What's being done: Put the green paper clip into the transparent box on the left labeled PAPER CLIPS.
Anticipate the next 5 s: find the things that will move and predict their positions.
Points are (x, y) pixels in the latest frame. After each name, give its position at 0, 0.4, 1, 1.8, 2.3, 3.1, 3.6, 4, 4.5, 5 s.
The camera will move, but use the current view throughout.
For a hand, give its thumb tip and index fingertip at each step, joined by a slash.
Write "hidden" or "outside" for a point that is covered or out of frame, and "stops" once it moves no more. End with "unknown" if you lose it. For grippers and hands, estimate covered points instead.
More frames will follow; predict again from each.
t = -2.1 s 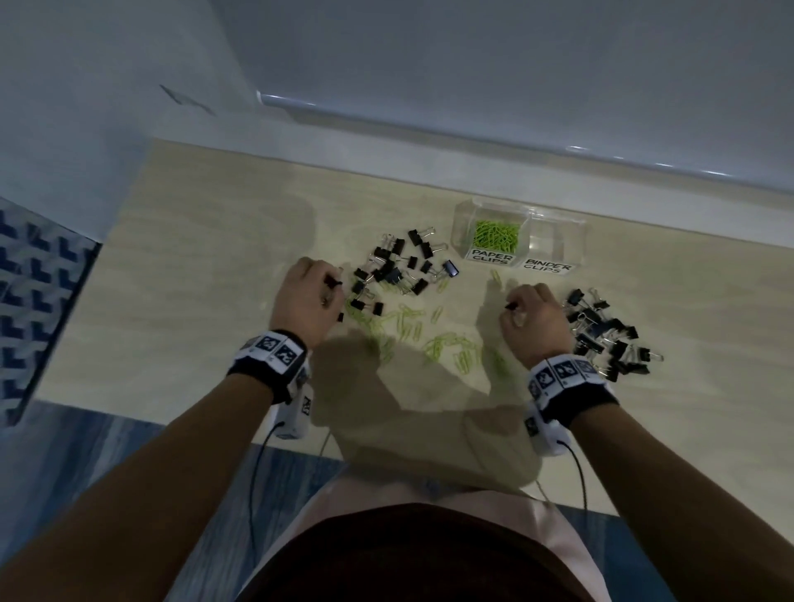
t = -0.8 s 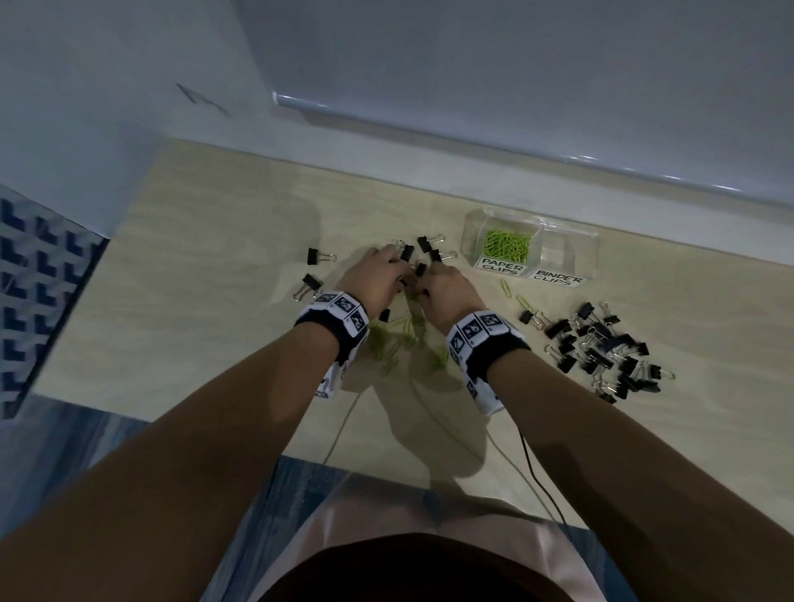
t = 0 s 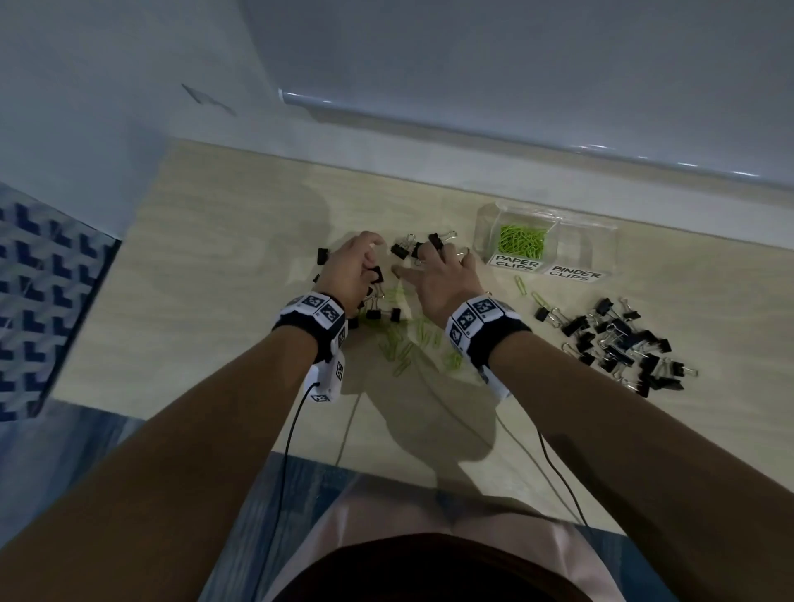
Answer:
bunch of green paper clips: (402, 344) (402, 344) (402, 344) (402, 344) (402, 344) (437, 348) (454, 350) (469, 355) stops
left hand: (367, 274)/(381, 245) (348, 256)/(352, 243) (378, 303)/(376, 294) (358, 320)/(358, 317) (380, 301)/(389, 290) (366, 311)/(369, 309) (440, 342)/(440, 333) (445, 329)/(466, 305) (464, 333)/(477, 307) (462, 377)/(458, 329)
right hand: (429, 293)/(394, 265) (456, 329)/(421, 306) (457, 329)/(423, 307) (430, 315)/(433, 313) (396, 310)/(392, 302) (418, 349)/(397, 328) (465, 335)/(450, 307) (547, 323)/(529, 286) (516, 373)/(508, 327) (481, 387)/(508, 342)

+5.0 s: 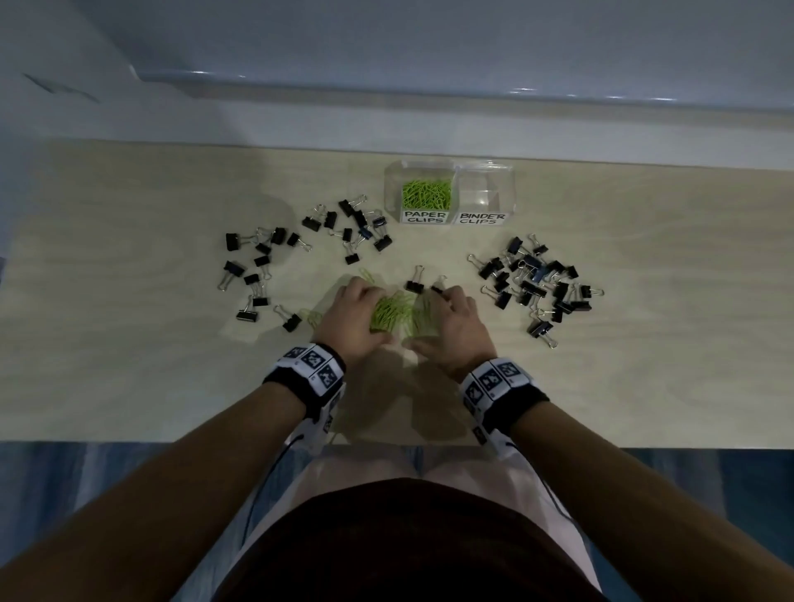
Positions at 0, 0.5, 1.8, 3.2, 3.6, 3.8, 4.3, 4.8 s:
small black binder clip: (437, 289) (412, 279) stops
bunch of green paper clips: (393, 313) (405, 300) hidden hidden (426, 187) (430, 190) stops
bunch of green paper clips: hidden hidden (413, 305) (413, 305) (413, 305) (413, 305) (413, 305) (397, 316)
left hand: (391, 336)/(381, 291) (395, 299)/(399, 288) (323, 324)/(325, 297) (391, 293)/(399, 291) (407, 195)/(413, 196) (415, 178)/(422, 176) (367, 297)/(365, 271) (390, 333)/(387, 284)
right hand: (408, 342)/(429, 295) (439, 312)/(431, 308) (427, 331)/(420, 306) (447, 302)/(440, 303) (439, 181)/(432, 181) (441, 190)/(427, 181) (426, 337)/(428, 302) (430, 342)/(429, 309)

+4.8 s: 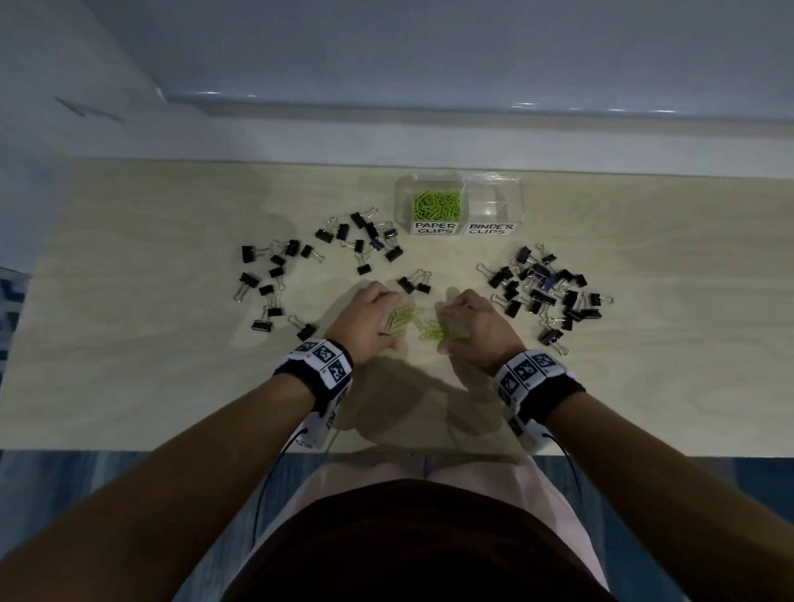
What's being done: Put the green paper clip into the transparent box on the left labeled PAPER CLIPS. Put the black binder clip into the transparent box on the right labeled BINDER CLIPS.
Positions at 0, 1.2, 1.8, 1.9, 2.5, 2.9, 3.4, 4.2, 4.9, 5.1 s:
bunch of green paper clips: (416, 323) (462, 190) (452, 201) (452, 201) (452, 201) hidden hidden hidden hidden hidden
left hand: (402, 342)/(399, 294) (412, 299)/(407, 298) (446, 193)/(442, 192) (447, 222)/(441, 212) (427, 318)/(417, 316) (430, 288)/(426, 295) (460, 199)/(454, 191) (503, 286)/(505, 279) (501, 188)/(503, 181) (502, 199)/(513, 190)
right hand: (442, 351)/(440, 318) (457, 201)/(454, 203) (472, 313)/(458, 313) (465, 330)/(457, 323) (449, 337)/(456, 313) (467, 300)/(457, 291) (499, 215)/(500, 203) (534, 285)/(540, 276) (510, 199)/(510, 180) (536, 223)/(531, 195)

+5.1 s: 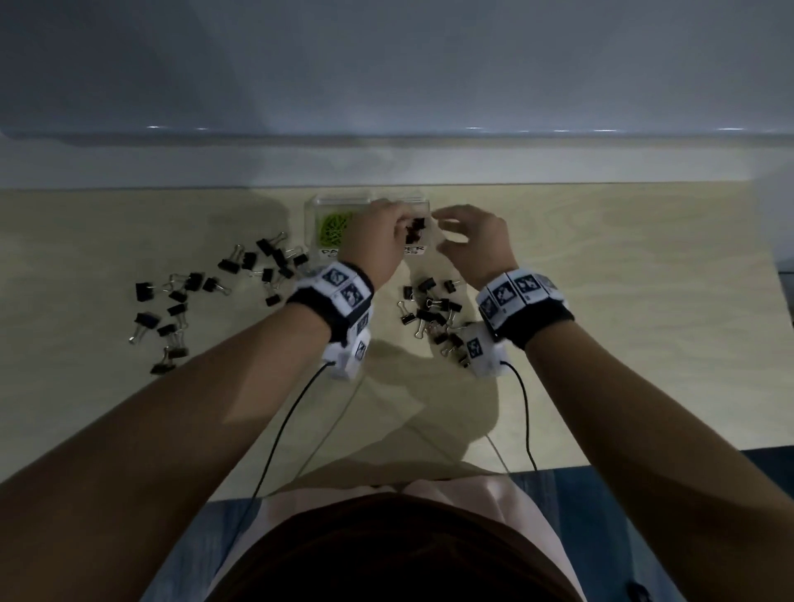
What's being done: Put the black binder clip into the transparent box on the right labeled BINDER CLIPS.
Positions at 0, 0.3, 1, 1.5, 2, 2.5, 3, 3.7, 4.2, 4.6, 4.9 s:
left hand: (401, 226)/(413, 214) (411, 347)/(434, 282) (401, 302)/(405, 297) (399, 192)/(402, 186) (406, 301)/(417, 281) (394, 305)/(400, 286) (377, 308)/(375, 298) (417, 337)/(418, 310) (464, 379)/(480, 322) (454, 345)/(454, 324) (431, 328)/(432, 314)
right hand: (440, 247)/(434, 219) (448, 334)/(438, 277) (447, 315)/(444, 312) (428, 224)/(433, 215) (435, 311)/(431, 307) (415, 339)/(401, 336) (423, 343)/(405, 331) (413, 228)/(415, 214) (525, 346)/(485, 301) (495, 347)/(489, 327) (461, 337)/(463, 323)

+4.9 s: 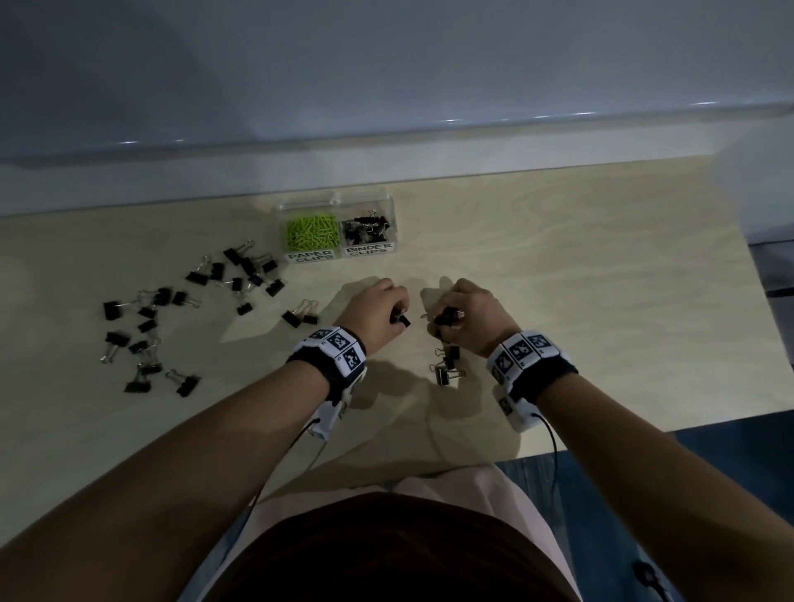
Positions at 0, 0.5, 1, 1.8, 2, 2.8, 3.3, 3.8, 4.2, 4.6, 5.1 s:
small black binder clip: (292, 319) (292, 319) (292, 319) (292, 319) (292, 319) (293, 320) (307, 325) hidden hidden hidden hidden
black binder clip: (442, 375) (442, 375) (442, 375) (442, 375) (442, 375) (442, 375) (440, 383) (430, 353) (412, 287) (359, 228) hidden
left hand: (404, 325)/(405, 311) (352, 243)/(350, 229) (379, 292)/(380, 276) (404, 331)/(397, 328) (395, 319)/(395, 320) (314, 325)/(305, 296) (309, 326)/(307, 322) (305, 325)/(310, 324) (349, 253)/(351, 259) (300, 243)/(304, 228) (154, 390)/(151, 363)
right hand: (435, 331)/(436, 317) (371, 227)/(372, 212) (439, 323)/(433, 319) (457, 367)/(447, 349) (455, 362)/(450, 350) (383, 249)/(374, 221) (447, 397)/(429, 371) (420, 366)/(423, 360) (410, 298)/(402, 297) (357, 238)/(347, 224) (182, 400)/(173, 389)

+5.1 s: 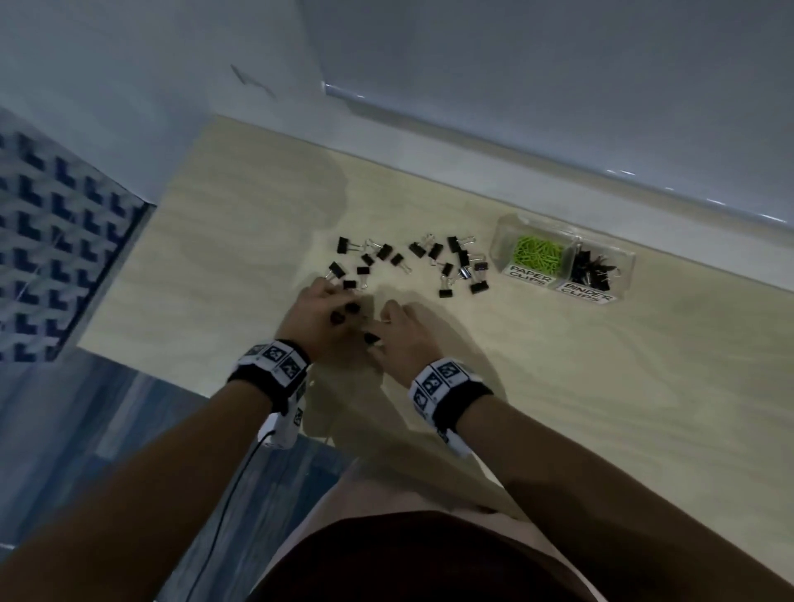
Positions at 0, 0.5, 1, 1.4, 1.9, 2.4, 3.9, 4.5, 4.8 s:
black binder clip: (337, 318) (354, 317) (358, 313) (355, 316) (564, 263) hidden hidden hidden hidden
black binder clip: (371, 338) (440, 293) (456, 303) (469, 311) (611, 276) hidden hidden hidden hidden
left hand: (348, 325)/(354, 301) (356, 320)/(352, 321) (363, 317)/(358, 322) (364, 319)/(358, 323) (566, 273)/(567, 271) (430, 242)/(425, 233) (447, 311)/(451, 307) (559, 258)/(564, 265) (497, 307)/(522, 286)
right hand: (374, 346)/(367, 332) (442, 298)/(435, 291) (456, 304)/(452, 294) (465, 315)/(464, 312) (612, 277)/(610, 266) (494, 291)/(474, 272) (530, 308)/(532, 303) (601, 314)/(585, 304) (565, 328)/(550, 301)

